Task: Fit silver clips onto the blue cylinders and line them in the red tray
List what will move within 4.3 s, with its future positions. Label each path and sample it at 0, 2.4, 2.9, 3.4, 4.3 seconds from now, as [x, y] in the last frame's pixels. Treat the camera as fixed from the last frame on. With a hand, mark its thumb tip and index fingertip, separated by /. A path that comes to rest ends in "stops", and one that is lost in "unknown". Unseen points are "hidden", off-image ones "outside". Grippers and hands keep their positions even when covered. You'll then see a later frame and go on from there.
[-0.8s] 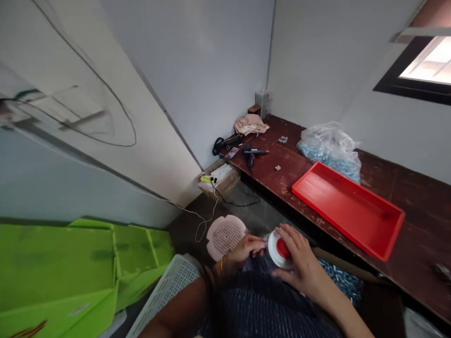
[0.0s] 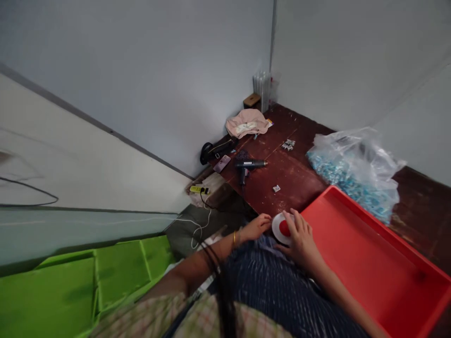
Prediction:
white ceramic mug: [280, 234] [254, 132] stops
white mug lid with red knob: [284, 227] [251, 128] stops
red plastic tray: [370, 263] hidden [404, 290] stops
clear plastic bag of blue cylinders: [356, 172] hidden [342, 184] [341, 192] [351, 173]

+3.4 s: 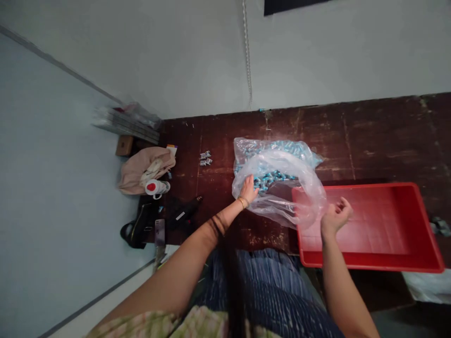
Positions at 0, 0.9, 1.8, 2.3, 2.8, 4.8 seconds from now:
clear plastic bag of blue cylinders: [276, 178] [273, 159] [259, 163] [263, 163] [263, 161] [255, 168]
left hand: [258, 189]/[256, 175] [252, 129]/[253, 133] [247, 180]/[239, 165] [259, 182]/[240, 167] [253, 184]/[237, 170] [249, 221]/[248, 217]
right hand: [327, 202]/[331, 195] [287, 145]/[288, 154] [256, 151]/[266, 140] unknown

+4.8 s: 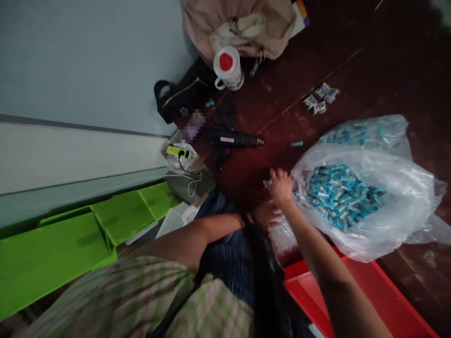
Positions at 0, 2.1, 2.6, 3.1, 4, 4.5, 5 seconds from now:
cardboard box of small parts: hidden [295, 301] [295, 301] [281, 290] [279, 284] stops
small silver clip: [268, 183] hidden [271, 190] [271, 206] [273, 201] [261, 225] [251, 230]
left hand: [284, 218]/[285, 212] [257, 211]/[279, 215] [261, 204]/[275, 214] [263, 211]/[273, 206] [270, 206]/[277, 199] [258, 228]/[264, 221] [251, 235]/[255, 227]

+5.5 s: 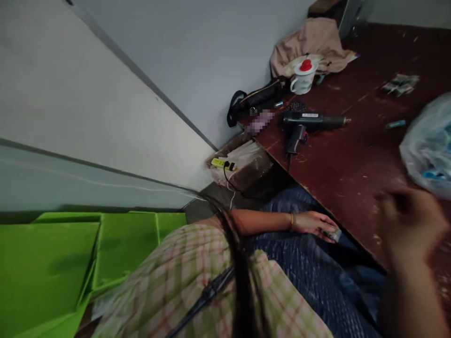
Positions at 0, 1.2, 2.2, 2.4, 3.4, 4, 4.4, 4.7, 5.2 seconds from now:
small silver clip: [333, 233] [382, 231] [377, 240] [371, 230] [388, 218] [391, 217] [386, 218] stops
left hand: [336, 234]/[339, 230] [392, 226]/[377, 224] [373, 237]/[366, 232] [363, 226]/[359, 223] unknown
right hand: [359, 189]/[352, 184] [392, 229]/[380, 231] [391, 239]/[374, 234] [384, 230]/[376, 229] [398, 214]/[395, 220] [398, 215]/[397, 220] [403, 214]/[395, 211] [396, 215]/[383, 210] [392, 220]/[387, 219]

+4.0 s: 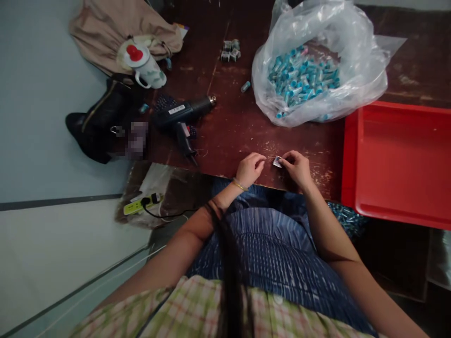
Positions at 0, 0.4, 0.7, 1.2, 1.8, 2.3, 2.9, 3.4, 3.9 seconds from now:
small silver clip: [278, 161] [276, 165] [275, 164] [276, 164] [274, 164] [277, 163] [276, 164] [270, 166] [276, 164]
small blue cylinder: hidden hidden hidden hidden hidden hidden [305, 101] [267, 159] [283, 169]
left hand: [261, 161]/[266, 161] [277, 170]/[276, 161] [275, 168]/[274, 166] [274, 170]/[272, 169] [267, 166]/[269, 164] [272, 165]/[273, 161] [269, 163]/[264, 166] [264, 168]/[258, 169] [275, 179]/[269, 179]
right hand: [279, 158]/[281, 161] [280, 156]/[278, 156] [278, 160]/[272, 160] [279, 163]/[278, 163] [277, 159]/[281, 163] [283, 156]/[283, 163] [294, 100]/[294, 104] [269, 157]/[269, 153] [285, 170]/[286, 165]

